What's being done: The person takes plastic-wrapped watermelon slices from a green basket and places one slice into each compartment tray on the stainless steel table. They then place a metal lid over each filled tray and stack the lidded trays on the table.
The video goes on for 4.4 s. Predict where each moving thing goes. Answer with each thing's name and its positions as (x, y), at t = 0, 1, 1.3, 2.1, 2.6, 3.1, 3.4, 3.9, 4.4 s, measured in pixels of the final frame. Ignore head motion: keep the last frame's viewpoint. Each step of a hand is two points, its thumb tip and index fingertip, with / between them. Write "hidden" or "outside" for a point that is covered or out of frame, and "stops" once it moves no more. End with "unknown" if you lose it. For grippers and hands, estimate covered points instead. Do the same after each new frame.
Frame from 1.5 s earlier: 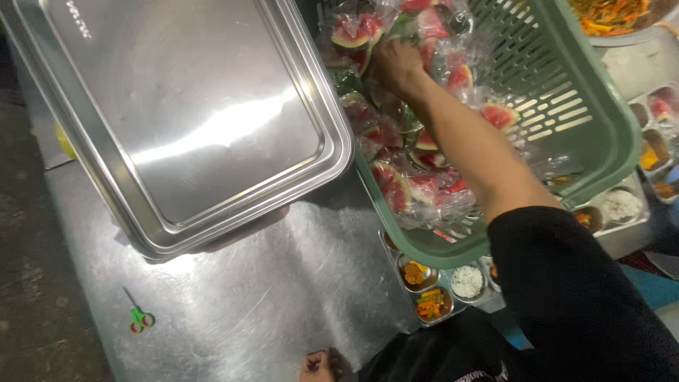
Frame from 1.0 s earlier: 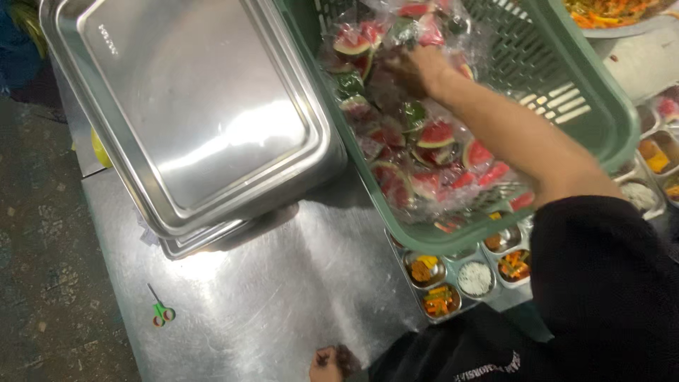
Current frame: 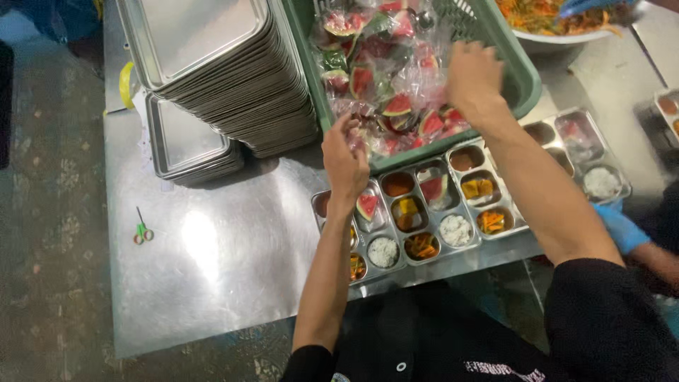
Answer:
wrapped watermelon slice: hidden (354, 101) (352, 90) (497, 131) (566, 164) (585, 171) (620, 145) (653, 111) (653, 111)
left hand: (354, 141)/(347, 112) (350, 150)/(344, 126) (352, 142)/(338, 114) (466, 149)/(465, 131) (561, 170)/(544, 149) (563, 168)/(556, 165) (541, 192)/(528, 177) (489, 233)/(485, 212) (404, 253)/(394, 234)
right hand: (451, 76)/(451, 51) (355, 125)/(335, 106) (365, 49)/(353, 57) (493, 144)/(496, 77) (565, 185)/(573, 174) (592, 183)/(593, 171) (630, 142)/(619, 138) (588, 117)/(597, 108) (424, 75)/(414, 52)

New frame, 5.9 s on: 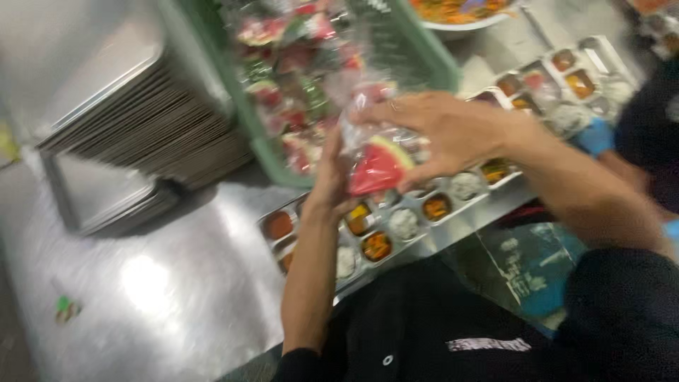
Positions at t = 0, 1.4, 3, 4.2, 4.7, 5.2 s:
wrapped watermelon slice: (379, 167) (563, 73) hidden hidden hidden (558, 73)
left hand: (335, 128)/(384, 134) (456, 186)/(449, 181) (264, 253)/(259, 246) (257, 272)/(255, 269) (254, 268)/(250, 263) (419, 159)/(363, 112)
right hand: (401, 201)/(353, 116) (557, 77)/(571, 72) unknown

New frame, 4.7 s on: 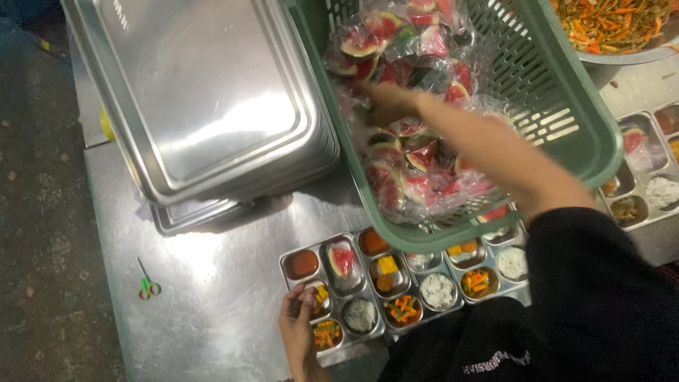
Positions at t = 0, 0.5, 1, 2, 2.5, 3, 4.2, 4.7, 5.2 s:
wrapped watermelon slice: hidden (529, 174) (668, 241) (658, 199) outside hidden hidden hidden hidden
bunch of metal lids: hidden hidden hidden hidden hidden hidden (250, 4) (216, 311) (222, 368)
left hand: (309, 293)/(305, 285) (545, 266)/(483, 195) (640, 251)/(618, 203) (633, 195)/(604, 193) (620, 253)/(602, 235) (486, 253)/(479, 249) (235, 354)/(232, 344) outside/(165, 353) outside
right hand: (362, 116)/(352, 89) (562, 167)/(529, 141) outside outside outside (619, 109)/(626, 98) outside (334, 246)/(323, 232) (251, 340)/(232, 323)

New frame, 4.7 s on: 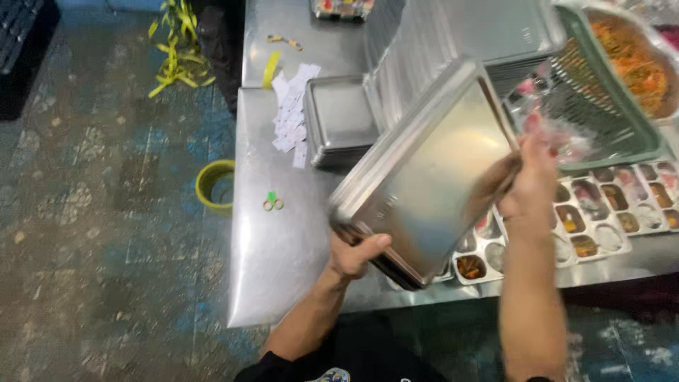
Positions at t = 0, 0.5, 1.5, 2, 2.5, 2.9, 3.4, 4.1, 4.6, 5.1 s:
green-handled scissors: (272, 198) (272, 198) (272, 198) (272, 198) (269, 155) (272, 149) stops
filled compartment tray: (419, 278) (419, 278) (339, 240) hidden hidden hidden hidden hidden hidden hidden
bunch of metal lids: (430, 175) (411, 227) (360, 256) (312, 259) (309, 255) (301, 252) (298, 262) (293, 263) (296, 254) (284, 240)
left hand: (386, 241)/(375, 204) (375, 306)/(386, 268) (318, 274)/(306, 260) (294, 283)/(278, 276) (273, 156)/(271, 145) (291, 215)/(284, 213) (291, 216)/(282, 211) (275, 212)/(284, 217) (274, 214)/(291, 217) (275, 213)/(295, 214)
right hand: (538, 133)/(515, 136) (404, 235)/(380, 225) (376, 245)/(385, 245) (335, 259)/(343, 249) (337, 251)/(351, 245) (305, 196)/(312, 196) (304, 203)/(311, 202) (283, 213)/(294, 212) (295, 216)/(302, 216) (258, 216)/(260, 205)

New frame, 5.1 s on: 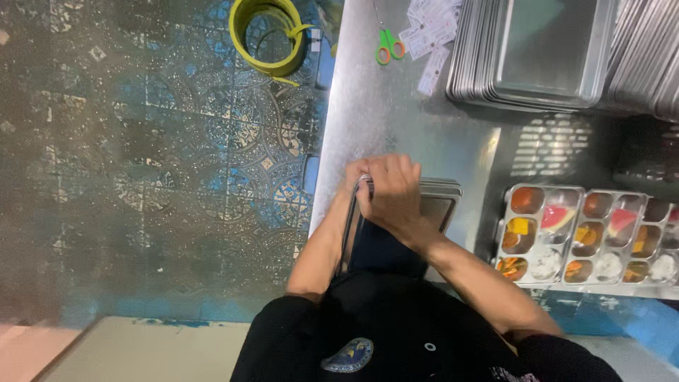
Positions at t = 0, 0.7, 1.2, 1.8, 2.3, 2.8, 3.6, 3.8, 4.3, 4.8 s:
bunch of metal lids: (398, 233) (397, 236) (400, 232) (400, 231) (396, 230) (404, 227) (569, 125) (573, 63) stops
metal lid: hidden hidden hidden hidden hidden (341, 234) (372, 225) (377, 217) stops
left hand: (374, 164)/(399, 170) (378, 168)/(392, 176) (378, 166)/(396, 174) (376, 178)/(394, 183) (359, 185)/(370, 184) (373, 182)/(384, 161) (396, 238)/(392, 196) (398, 229)/(391, 185) (437, 207)/(422, 181) outside
right hand: (364, 181)/(370, 168) (347, 181)/(357, 176) (353, 226)/(354, 208) (352, 255)/(346, 242) (344, 287)/(346, 281) (404, 216)/(407, 167) (543, 132)/(543, 119) (536, 126)/(537, 91) outside outside

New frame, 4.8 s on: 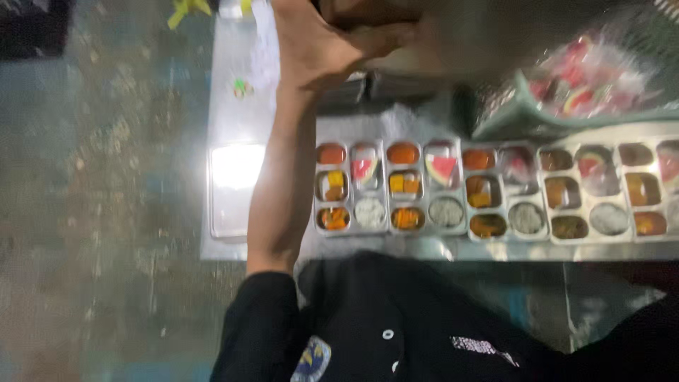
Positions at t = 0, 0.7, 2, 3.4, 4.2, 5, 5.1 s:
filled compartment tray: (351, 187) (352, 191) (257, 190) hidden hidden hidden hidden
filled compartment tray: (424, 186) (424, 186) (424, 186) (413, 191) (330, 206) hidden hidden
metal lid: (446, 32) (461, 259) (240, 181) (247, 187) stops
metal lid: hidden hidden hidden (440, 242) (328, 196) (189, 191) (160, 186)
left hand: (404, 70)/outside (320, 200)/(313, 196) (215, 197)/(204, 178) (386, 219)/(383, 209) (293, 216)/(284, 215) (156, 212)/(170, 211) (132, 224)/(141, 215)
right hand: (576, 8)/outside (451, 274)/(427, 265) (266, 182)/(290, 170) (472, 250)/(473, 251) (357, 202)/(371, 184) (192, 223)/(223, 208) (211, 222)/(227, 208)

